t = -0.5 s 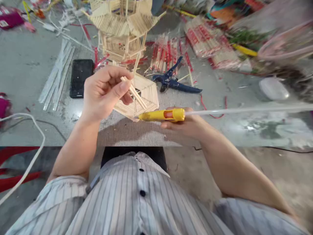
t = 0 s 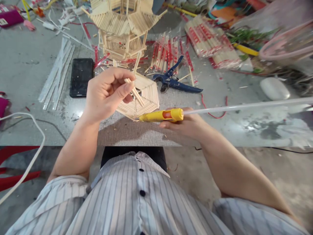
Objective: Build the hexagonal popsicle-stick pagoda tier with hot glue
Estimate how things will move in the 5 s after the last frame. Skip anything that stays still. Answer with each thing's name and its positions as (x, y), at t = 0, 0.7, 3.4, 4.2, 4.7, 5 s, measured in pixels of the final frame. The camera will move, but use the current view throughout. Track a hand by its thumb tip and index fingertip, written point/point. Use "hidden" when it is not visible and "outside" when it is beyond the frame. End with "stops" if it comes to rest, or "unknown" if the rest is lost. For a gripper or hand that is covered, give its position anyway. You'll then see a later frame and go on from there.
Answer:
yellow hot glue gun: (164, 116) (167, 116) (173, 118) (189, 109) stops
short wooden stick post: (136, 93) (136, 95) (136, 109) stops
left hand: (133, 85)/(134, 81) (137, 89)/(137, 86) (138, 109)/(142, 111) stops
right hand: (155, 124)/(155, 121) (157, 124)/(158, 122) (162, 126)/(164, 126) (196, 109)/(177, 116) (196, 108)/(177, 115) (199, 106)/(178, 115)

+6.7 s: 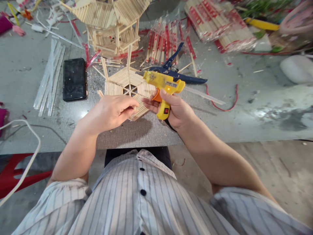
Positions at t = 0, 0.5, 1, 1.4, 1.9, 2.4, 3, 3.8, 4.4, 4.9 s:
left hand: (133, 108)/(136, 109) (134, 108)/(136, 110) (133, 105)/(136, 106) (134, 106)/(137, 106) (134, 106)/(136, 107) (133, 107)/(135, 108) (133, 107)/(135, 109) (133, 108)/(134, 109) (134, 109)/(142, 103) (136, 107)/(143, 105)

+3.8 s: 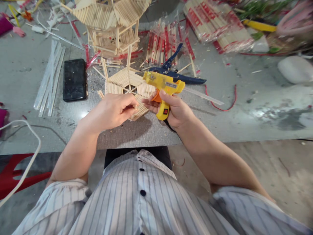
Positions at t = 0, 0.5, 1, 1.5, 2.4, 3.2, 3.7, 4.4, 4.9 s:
yellow hot glue gun: (165, 87) (165, 86) (165, 86) (180, 80) (177, 85) (179, 74) (242, 64) (239, 77) (260, 46)
left hand: (133, 108)/(134, 109) (134, 109)/(142, 103) (137, 107)/(143, 105) unknown
right hand: (157, 86)/(155, 95) (158, 88)/(156, 95) (158, 89)/(156, 95) (176, 83)/(167, 90) (172, 89)/(165, 93) (174, 79)/(168, 83) (227, 69)/(223, 74) (236, 81)/(234, 81) (257, 55)/(248, 52)

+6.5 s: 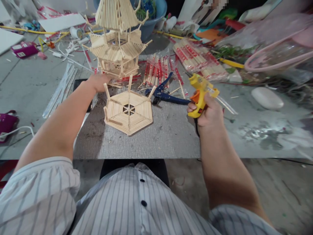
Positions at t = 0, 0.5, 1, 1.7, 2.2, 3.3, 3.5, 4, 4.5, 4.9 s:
yellow hot glue gun: (202, 90) (203, 90) (205, 90) (208, 89) (204, 89) (218, 82) (221, 81) (219, 82) (217, 82) (215, 83)
clear and red plastic wrapper: (124, 79) (120, 74) (117, 43) (185, 92) (180, 91) (193, 70) (203, 91) (209, 70) (206, 165) (196, 169)
bunch of short wooden sticks: (113, 84) (109, 74) (103, 43) (177, 118) stops
left hand: (109, 86)/(109, 82) (106, 78)/(103, 81) (101, 50)/(101, 60) (171, 119)/(169, 120) (162, 124)/(163, 109) (161, 110)/(165, 102) (167, 112)/(173, 105) (168, 107)/(171, 107) (182, 174)/(166, 171) (180, 150)/(168, 148)
right hand: (205, 92)/(198, 94) (206, 90)/(198, 93) (207, 89)/(201, 93) (212, 89)/(205, 92) (207, 88)/(201, 91) unknown

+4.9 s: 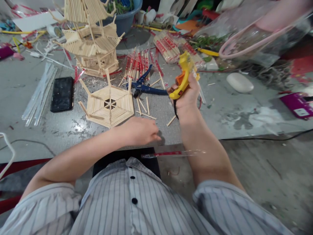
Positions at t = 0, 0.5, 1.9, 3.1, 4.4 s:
yellow hot glue gun: (185, 73) (184, 73) (179, 69) hidden (160, 94)
left hand: (156, 138)/(148, 138) (143, 113)/(145, 115) (158, 119)/(157, 119) (124, 93)/(123, 102) (127, 94)/(123, 101)
right hand: (191, 73)/(185, 77) (190, 73)/(184, 76) (185, 72)/(177, 72) unknown

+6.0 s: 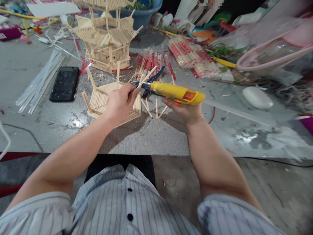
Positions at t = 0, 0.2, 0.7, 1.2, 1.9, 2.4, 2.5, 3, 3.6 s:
yellow hot glue gun: (177, 93) (179, 92) (181, 90) (183, 89) (185, 86) (224, 84) (221, 88) (211, 96) (205, 90)

